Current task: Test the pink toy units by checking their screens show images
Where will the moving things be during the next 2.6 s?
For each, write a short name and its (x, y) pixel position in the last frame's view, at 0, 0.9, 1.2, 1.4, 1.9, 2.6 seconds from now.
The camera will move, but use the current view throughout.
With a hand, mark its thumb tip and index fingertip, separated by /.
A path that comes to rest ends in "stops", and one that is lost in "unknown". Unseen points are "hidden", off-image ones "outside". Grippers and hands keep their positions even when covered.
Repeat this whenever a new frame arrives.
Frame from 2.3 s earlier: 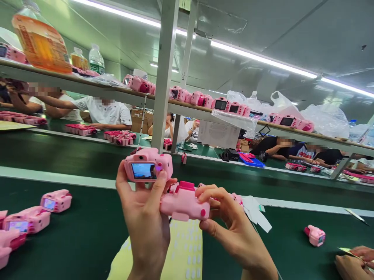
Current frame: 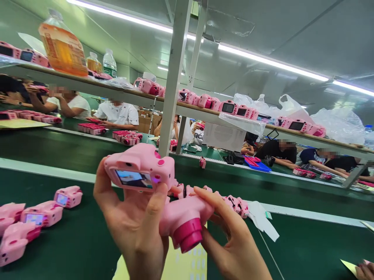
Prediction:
pink toy camera: (140, 169) (158, 165) (159, 165) (161, 165) (162, 166) (159, 166)
pink toy camera: (185, 218) (190, 209) (192, 206) stops
left hand: (168, 179)/(113, 157) (178, 169)/(144, 158) (177, 168)/(145, 157) (180, 169)/(147, 156) (187, 169)/(143, 154) (185, 171)/(139, 153)
right hand: (199, 227)/(193, 192) (189, 223)/(197, 186) (190, 218)/(199, 189) (197, 206)/(202, 187) (205, 196)/(200, 195) (209, 189)/(196, 193)

